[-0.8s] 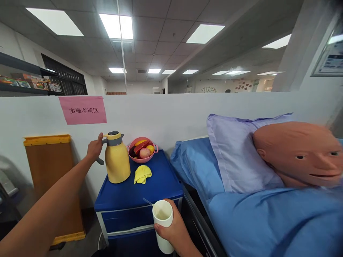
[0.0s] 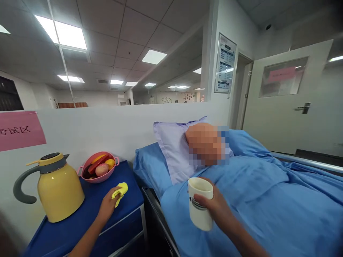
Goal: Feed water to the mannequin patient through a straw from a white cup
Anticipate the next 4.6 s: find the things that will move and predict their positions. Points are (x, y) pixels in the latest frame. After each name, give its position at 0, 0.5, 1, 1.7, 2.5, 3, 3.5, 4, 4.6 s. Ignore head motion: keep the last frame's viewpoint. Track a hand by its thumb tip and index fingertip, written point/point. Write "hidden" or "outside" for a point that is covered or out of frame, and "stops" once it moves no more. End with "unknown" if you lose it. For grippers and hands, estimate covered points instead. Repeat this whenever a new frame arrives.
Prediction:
white cup with straw: (200, 203) (248, 187) (248, 177) (245, 179) (242, 176) stops
yellow cloth: (120, 192) (185, 167) (206, 161) (208, 163) (205, 166) (206, 170) stops
left hand: (120, 193)/(123, 189) (187, 169)/(182, 163) (208, 161)/(200, 155) (210, 162)/(200, 158) (207, 165)/(198, 161) (206, 169)/(198, 164) stops
right hand: (195, 193)/(195, 182) (238, 174)/(243, 168) (238, 165)/(239, 161) (235, 167)/(234, 163) (233, 165)/(232, 161) (232, 165)/(231, 160) (233, 165)/(231, 160) (233, 166)/(231, 160) (236, 166)/(232, 161)

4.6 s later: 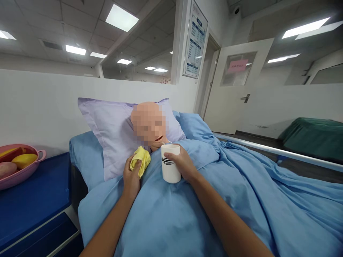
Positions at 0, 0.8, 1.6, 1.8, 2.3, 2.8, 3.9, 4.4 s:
white cup with straw: (171, 163) (189, 164) (189, 165) (189, 165) (188, 165) (184, 166) (176, 167) (176, 166)
yellow cloth: (140, 160) (162, 139) (164, 140) (161, 144) (166, 139) (164, 155) (146, 165) (146, 165)
left hand: (140, 160)/(136, 155) (165, 147)/(172, 141) (169, 148)/(172, 145) (165, 153)/(169, 149) (168, 150)/(173, 147) (159, 160)/(168, 154) (141, 167)/(141, 159) (142, 167)/(141, 160)
right hand: (164, 153)/(166, 147) (192, 154)/(183, 145) (193, 155)/(185, 146) (192, 155)/(184, 146) (189, 155)/(182, 148) (184, 157)/(178, 149) (171, 156)/(167, 152) (172, 154)/(168, 150)

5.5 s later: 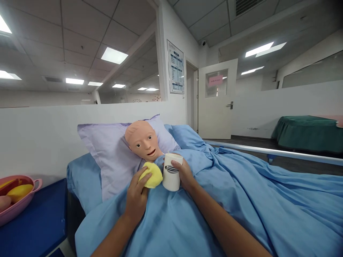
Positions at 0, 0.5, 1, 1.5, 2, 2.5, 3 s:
white cup with straw: (172, 172) (175, 168) (175, 168) (175, 168) (175, 168) (169, 173) (28, 224)
yellow cloth: (152, 175) (159, 153) (156, 160) (156, 157) (158, 154) (117, 170) outside
left hand: (145, 181)/(151, 173) (159, 160)/(165, 155) (154, 167)/(163, 162) (157, 166)/(164, 161) (157, 163)/(163, 159) (106, 182)/(116, 174) outside
right hand: (170, 160)/(169, 156) (176, 154)/(174, 154) (175, 155)/(174, 154) (175, 154)/(173, 155) (174, 155)/(173, 154) (163, 165)/(166, 158) (15, 219)/(44, 195)

